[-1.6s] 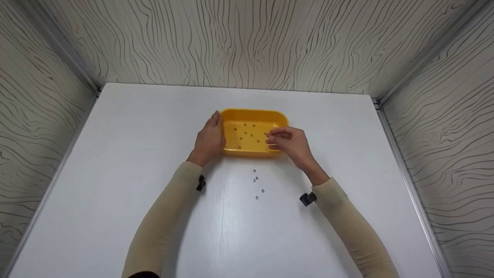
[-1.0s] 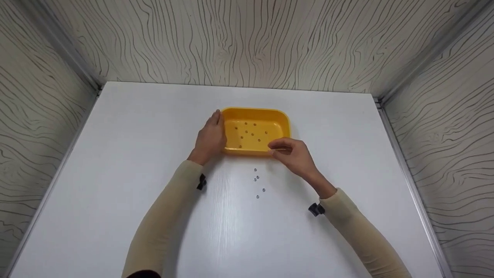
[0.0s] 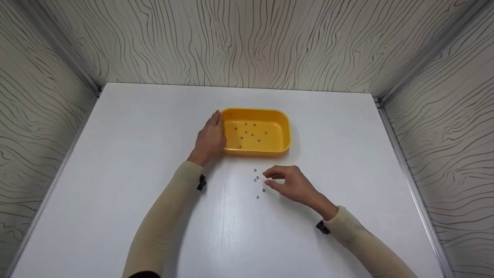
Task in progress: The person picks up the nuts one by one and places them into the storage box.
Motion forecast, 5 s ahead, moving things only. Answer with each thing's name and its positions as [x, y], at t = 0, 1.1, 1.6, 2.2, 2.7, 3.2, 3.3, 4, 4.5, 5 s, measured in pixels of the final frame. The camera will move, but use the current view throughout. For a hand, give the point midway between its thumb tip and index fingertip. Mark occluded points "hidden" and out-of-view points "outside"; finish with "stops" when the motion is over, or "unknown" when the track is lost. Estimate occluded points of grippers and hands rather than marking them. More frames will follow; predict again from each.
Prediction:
right hand: [269, 186] [267, 202] [267, 203] [272, 202] [271, 201] [271, 200] [271, 200] [270, 201] [268, 199] [266, 194]

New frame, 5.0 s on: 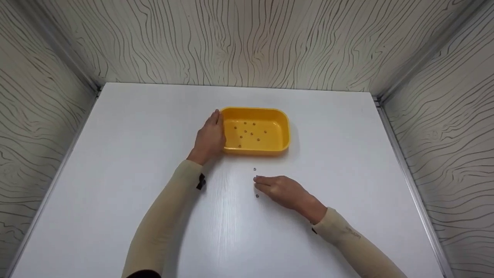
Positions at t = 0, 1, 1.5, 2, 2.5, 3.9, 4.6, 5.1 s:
small metal nut: hidden [254, 164] [260, 154] [262, 144] [262, 135] [263, 123] [258, 136] [258, 136]
right hand: [265, 193] [262, 174] [267, 162] [268, 153] [269, 143] [270, 128] [271, 126] [269, 129]

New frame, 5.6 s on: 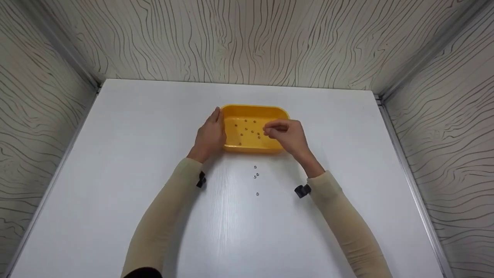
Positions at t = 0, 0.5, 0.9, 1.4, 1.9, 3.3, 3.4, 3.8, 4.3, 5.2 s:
right hand: [272, 135] [271, 150] [269, 162] [268, 174] [265, 184] [261, 205] stops

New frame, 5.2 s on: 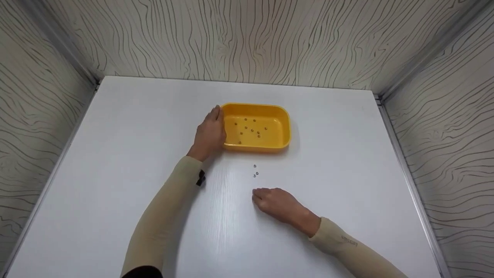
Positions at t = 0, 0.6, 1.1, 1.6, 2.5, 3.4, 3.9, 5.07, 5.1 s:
small metal nut: hidden hidden [255, 171] [262, 159] [265, 134] [266, 120] [268, 116] [260, 123] [260, 123]
right hand: [263, 203] [262, 197] [263, 184] [271, 168] [272, 142] [274, 125] [275, 121] [279, 116] [279, 116]

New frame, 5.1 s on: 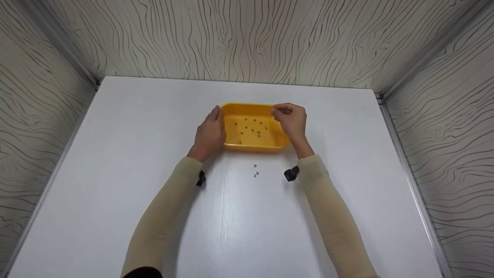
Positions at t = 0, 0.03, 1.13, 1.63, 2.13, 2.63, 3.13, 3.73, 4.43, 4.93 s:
right hand: [279, 115] [279, 115] [273, 124] [268, 136] [265, 155] [261, 170] [261, 174] [261, 177] stops

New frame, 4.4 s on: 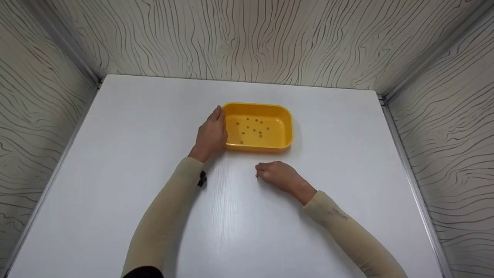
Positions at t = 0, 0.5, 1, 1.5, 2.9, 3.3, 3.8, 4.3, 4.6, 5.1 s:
small metal nut: hidden hidden [257, 163] [260, 158] [273, 124] [274, 125] [275, 137] [275, 137] [275, 137] hidden
right hand: [266, 178] [265, 178] [267, 173] [268, 167] [279, 132] [281, 132] [283, 129] [280, 129] [276, 132] [269, 145]

